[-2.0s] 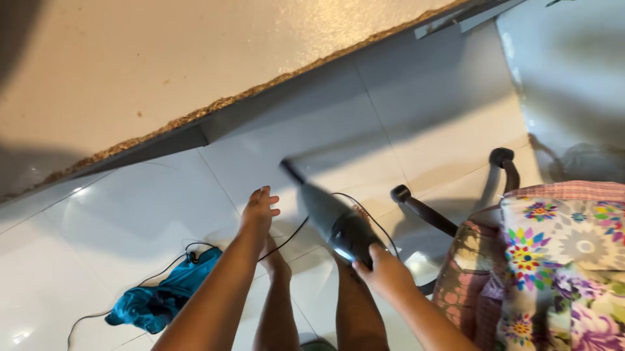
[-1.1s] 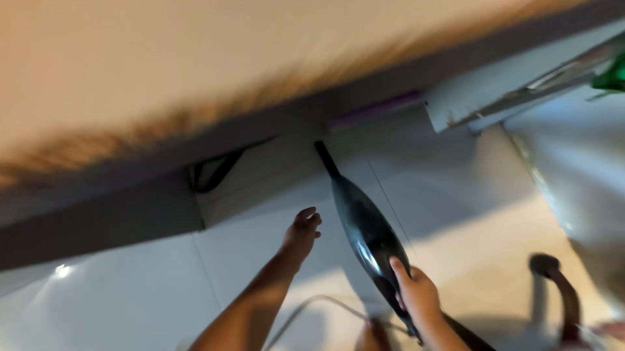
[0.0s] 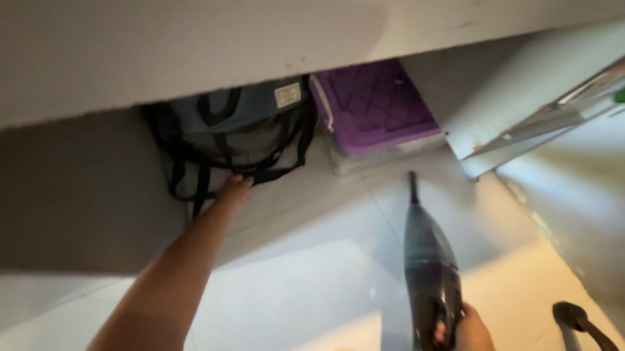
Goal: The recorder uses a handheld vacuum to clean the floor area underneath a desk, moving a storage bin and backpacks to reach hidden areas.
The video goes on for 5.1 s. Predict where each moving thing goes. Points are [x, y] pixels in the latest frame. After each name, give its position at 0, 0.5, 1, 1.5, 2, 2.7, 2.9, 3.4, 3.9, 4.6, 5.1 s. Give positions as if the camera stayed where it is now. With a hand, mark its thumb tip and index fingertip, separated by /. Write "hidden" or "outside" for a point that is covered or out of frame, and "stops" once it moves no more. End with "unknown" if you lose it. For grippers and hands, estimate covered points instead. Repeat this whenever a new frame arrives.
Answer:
dark handheld vacuum cleaner: [431, 268] [437, 227] [449, 231] [441, 235] [455, 261] [449, 245] [449, 245] [436, 243] [442, 230] [421, 167] [422, 178]
storage bin with purple lid: [373, 105] [373, 105] [373, 105] [395, 113] [377, 180] [344, 227] [337, 225] [295, 204] [312, 204] stops
left hand: [253, 179]/[249, 185] [227, 141]/[183, 129] [316, 145]/[318, 131] [352, 147]/[343, 151] [255, 209]/[246, 214] [244, 156]/[229, 136] [234, 165]/[226, 143] [197, 158]/[192, 130] [338, 181]/[332, 162] [362, 207]/[349, 190] [364, 206]/[348, 186]
right hand: [463, 305]/[445, 306] [429, 260]/[427, 258] [443, 268]/[446, 268] [432, 269]/[436, 268] [466, 277]/[457, 283] [441, 274]/[440, 293] [448, 270]/[445, 290] [445, 269]/[437, 286] [447, 255]/[449, 275] [423, 176]/[427, 177] [432, 187]/[435, 186]

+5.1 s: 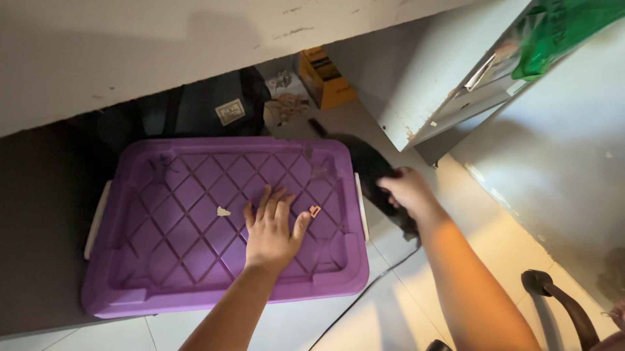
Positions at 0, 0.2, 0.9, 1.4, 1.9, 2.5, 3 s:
dark handheld vacuum cleaner: [371, 175] [381, 162] [432, 192] [441, 195] [422, 185] [403, 187] [365, 192]
storage bin with purple lid: [230, 222] [230, 222] [229, 232] [246, 260] [247, 317] [246, 305] [248, 302]
left hand: [306, 214]/[290, 196] [307, 214]/[290, 197] [310, 223]/[292, 198] [307, 333]/[302, 264] [262, 300]/[246, 250] [177, 273]/[156, 259] [144, 315]/[120, 318]
right hand: [381, 182]/[385, 181] [393, 168]/[398, 174] [457, 200]/[473, 201] [468, 200]/[482, 201] [440, 187]/[460, 176] [419, 189]/[436, 193] [386, 199]/[404, 194]

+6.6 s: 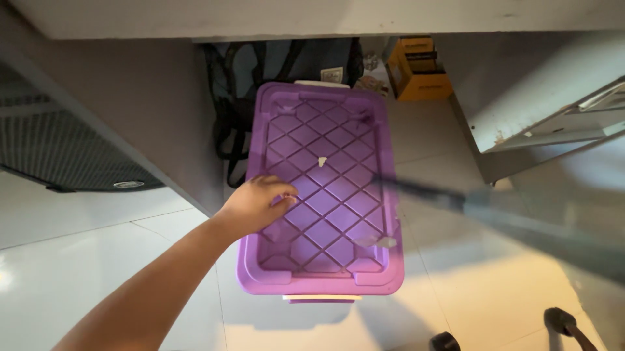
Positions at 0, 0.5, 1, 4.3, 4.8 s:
small pink plastic piece: [292, 199] [290, 195] [272, 162] [283, 186] [286, 188]
left hand: [292, 203]/[295, 195] [292, 198]/[292, 190] [273, 165]/[272, 156] [285, 189]/[283, 183] [286, 192]/[285, 185]

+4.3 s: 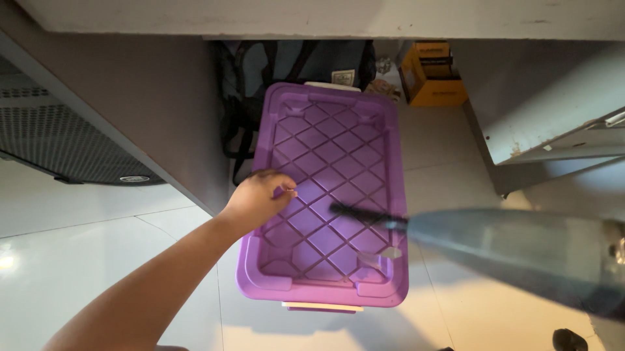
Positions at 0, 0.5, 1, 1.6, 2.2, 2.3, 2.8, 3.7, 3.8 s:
dark handheld vacuum cleaner: hidden hidden [540, 213] [431, 177] [421, 157] [420, 151] [405, 130] [407, 121] [401, 122]
storage bin with purple lid: [327, 187] [327, 187] [327, 187] [324, 193] [318, 186] [322, 174] stops
left hand: [294, 195]/[292, 189] [295, 198]/[295, 190] [300, 193]/[303, 180] [259, 173]/[250, 145] [250, 170]/[230, 142] [268, 156]/[246, 126] [419, 172]/[413, 144] stops

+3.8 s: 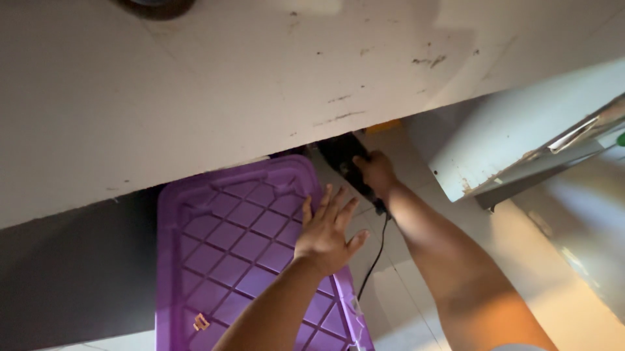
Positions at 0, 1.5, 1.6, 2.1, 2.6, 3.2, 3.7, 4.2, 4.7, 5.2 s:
dark handheld vacuum cleaner: [348, 159] [364, 185] [365, 174] [345, 144] [374, 170] [389, 206] [385, 202] [362, 201] [398, 220] [411, 219]
left hand: [366, 233]/[353, 197] [363, 230]/[351, 194] [363, 229]/[350, 194] [366, 229]/[352, 192] [367, 225]/[352, 189] [363, 222]/[349, 188] [361, 224]/[346, 187] [357, 217]/[344, 184] [361, 217]/[348, 183] [348, 216]/[342, 206]
right hand: [353, 158]/[358, 167] [381, 193]/[390, 195] [378, 181]/[389, 182] [349, 142]/[357, 136] [380, 184]/[392, 182] [404, 223]/[414, 224] [404, 222]/[410, 223] [369, 234]/[384, 218] [420, 234]/[420, 240] [429, 229]/[443, 227]

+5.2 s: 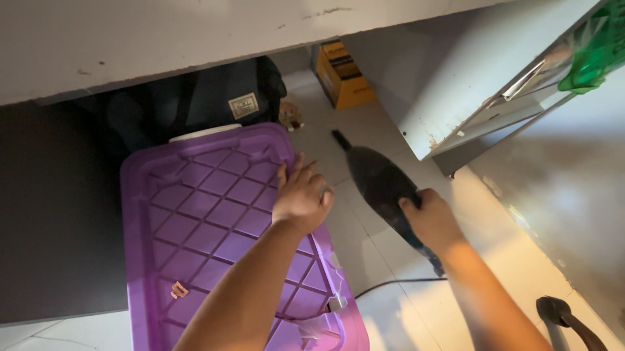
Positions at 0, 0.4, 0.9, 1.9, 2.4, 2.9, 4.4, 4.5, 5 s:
dark handheld vacuum cleaner: [387, 191] [388, 187] [357, 166] [334, 127] [379, 212] [378, 231] [469, 285] [466, 282] [459, 266]
storage bin with purple lid: [229, 237] [229, 237] [229, 237] [229, 237] [229, 237] [229, 237] [330, 169] [332, 171] [355, 130]
left hand: [327, 190]/[320, 182] [326, 189]/[320, 174] [328, 190]/[321, 165] [333, 188]/[322, 155] [323, 188]/[321, 163] [288, 305]/[273, 270] [234, 223]/[223, 201] [256, 224]/[230, 205] [321, 165]/[295, 153]
right hand: [404, 199]/[417, 197] [407, 190]/[412, 194] [365, 171]/[382, 170] [337, 144]/[338, 145] [401, 226]/[402, 240] [401, 232]/[410, 248] [489, 293]/[484, 307] [484, 296]/[478, 309] [477, 282]/[471, 301]

